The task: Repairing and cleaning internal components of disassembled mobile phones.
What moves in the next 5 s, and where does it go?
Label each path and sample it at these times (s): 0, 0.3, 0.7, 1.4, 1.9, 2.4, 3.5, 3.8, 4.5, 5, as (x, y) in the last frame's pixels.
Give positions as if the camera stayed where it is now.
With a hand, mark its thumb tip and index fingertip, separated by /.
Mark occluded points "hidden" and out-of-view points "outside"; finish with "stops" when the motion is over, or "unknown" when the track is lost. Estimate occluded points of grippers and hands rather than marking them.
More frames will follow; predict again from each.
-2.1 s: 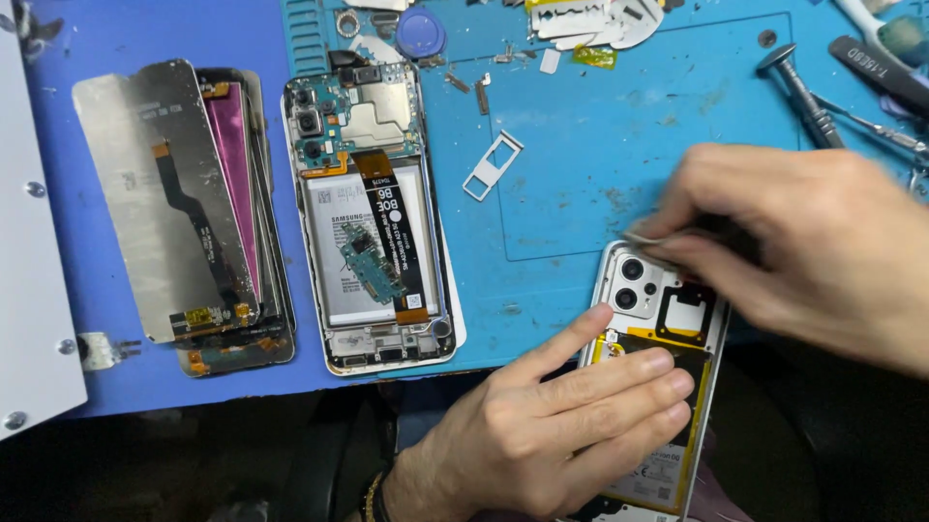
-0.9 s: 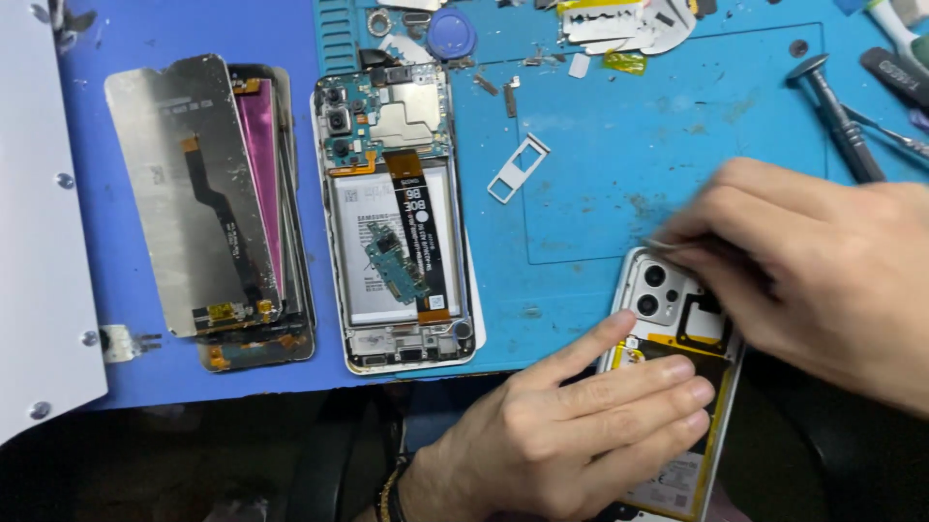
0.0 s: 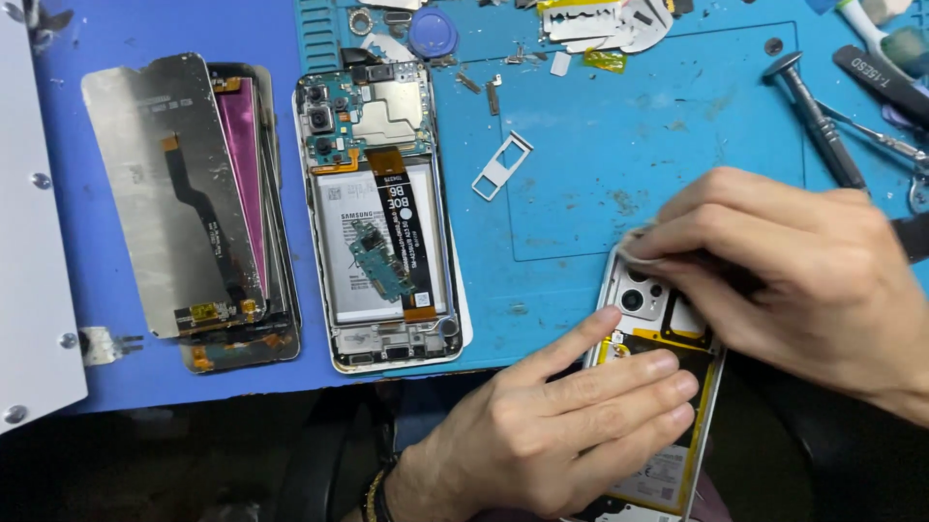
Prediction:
white smartphone with back cover removed: (650, 391) (656, 392) (660, 386) (661, 395) (657, 399) (659, 399) (665, 405) (676, 384) (704, 333) (682, 339)
small grey cleaning cloth: (660, 252) (657, 253) (809, 238) (734, 269) (723, 273) (723, 280) (847, 262) (789, 253) (922, 295) (887, 322)
left hand: (656, 434)/(684, 410) (659, 434)/(690, 408) (663, 431)/(690, 409) (666, 434)/(694, 412) (670, 429)/(696, 412) (666, 427)/(694, 409) (660, 492)/(711, 483) unknown
right hand: (665, 266)/(645, 252) (661, 269)/(643, 254) (795, 247)/(792, 217) (758, 326)/(682, 258) (745, 351)/(684, 253) (756, 343)/(688, 247) (835, 281)/(842, 252) (793, 289)/(769, 244) (907, 283)/(881, 259) (851, 310)/(843, 288)

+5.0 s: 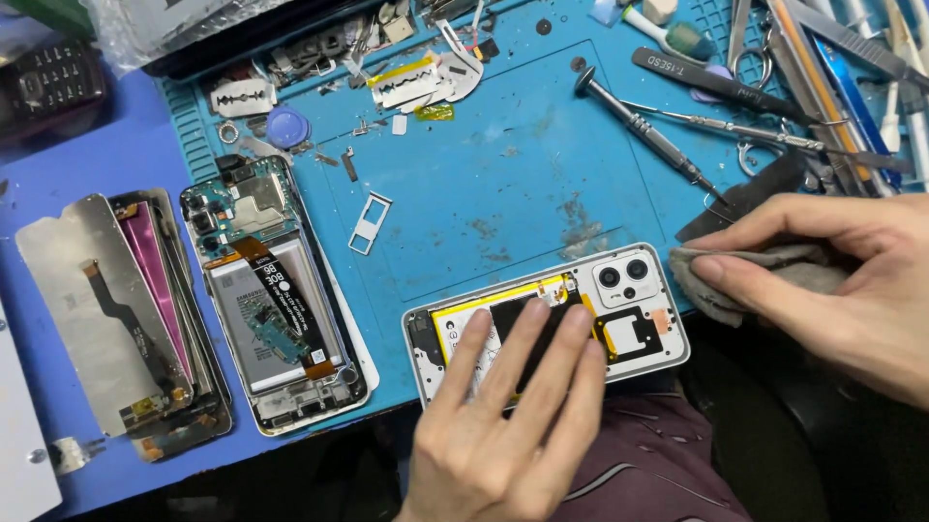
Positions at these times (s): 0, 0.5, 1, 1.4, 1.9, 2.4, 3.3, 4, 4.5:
white smartphone with back cover removed: (546, 331) (552, 344) (558, 347) (554, 347) (560, 345) (560, 340) (557, 337) (552, 332) (534, 330)
small grey cleaning cloth: (740, 278) (712, 271) (670, 267) (642, 271) (638, 270) (647, 262) (608, 273) (650, 257) (554, 272)
left hand: (580, 377)/(594, 352) (613, 355)/(617, 371) (616, 360)/(620, 366) (615, 362)/(619, 366) (615, 359)/(622, 359) (618, 359)/(624, 360) (614, 360)/(613, 361) (603, 363)/(607, 354) (589, 359)/(588, 357)
right hand: (708, 273)/(699, 254) (682, 265)/(674, 257) (662, 263)/(656, 262) (652, 259)/(664, 265) (665, 259)/(665, 262) (667, 252)/(669, 258) (631, 254)/(623, 253) (635, 244)/(635, 247) (562, 260)/(556, 254)

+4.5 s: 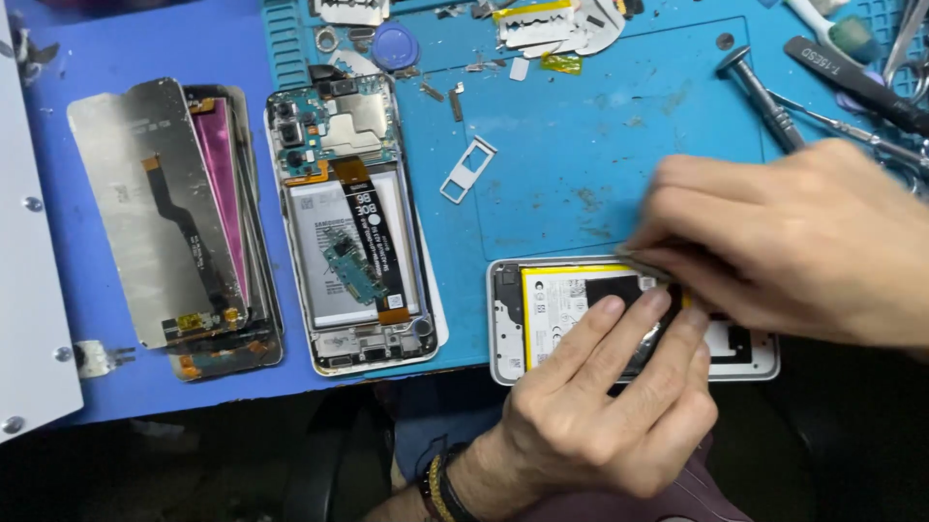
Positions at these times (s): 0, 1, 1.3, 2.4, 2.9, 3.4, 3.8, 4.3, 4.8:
white smartphone with back cover removed: (633, 319) (640, 328) (625, 322) (626, 320) (629, 319) (632, 319) (627, 322) (640, 321) (655, 329)
small grey cleaning cloth: (653, 261) (604, 266) (571, 271) (552, 264) (549, 254) (556, 255) (550, 253) (846, 230) (700, 259)
left hand: (696, 359)/(695, 356) (691, 358)/(678, 374) (688, 361)/(678, 367) (684, 360)/(669, 389) (680, 358)/(666, 386) (681, 358)/(665, 386) (676, 352)/(670, 366) (700, 358)/(712, 353) (690, 365)/(706, 352)
right hand: (664, 250)/(662, 243) (591, 263)/(591, 259) (580, 263)/(572, 256) (567, 250)/(565, 240) (563, 246)/(565, 239) (556, 246)/(566, 240) (568, 254)/(569, 242) (859, 218)/(829, 207) (729, 250)/(711, 239)

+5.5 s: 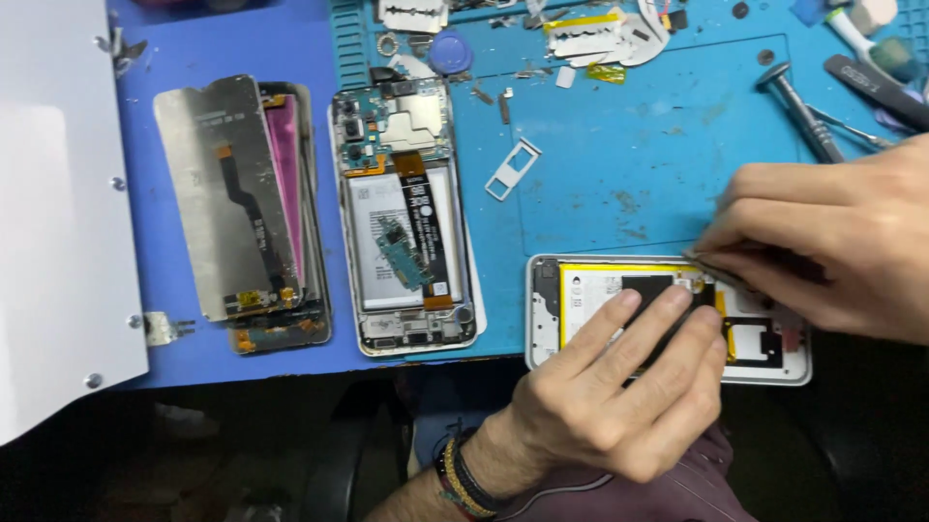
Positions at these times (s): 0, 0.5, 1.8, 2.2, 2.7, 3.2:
white smartphone with back cover removed: (669, 320) (668, 321) (639, 510) (596, 477) (615, 466) (670, 410)
small grey cleaning cloth: (726, 258) (587, 255) (706, 184) outside outside outside
left hand: (704, 347)/(714, 334) (707, 348)/(715, 338) (653, 521)/outside (613, 500)/(614, 497) (598, 484)/(583, 471) (642, 420)/(602, 404)
right hand: (702, 243)/(694, 248) (602, 259)/(603, 245) (753, 208)/(713, 195) outside outside outside

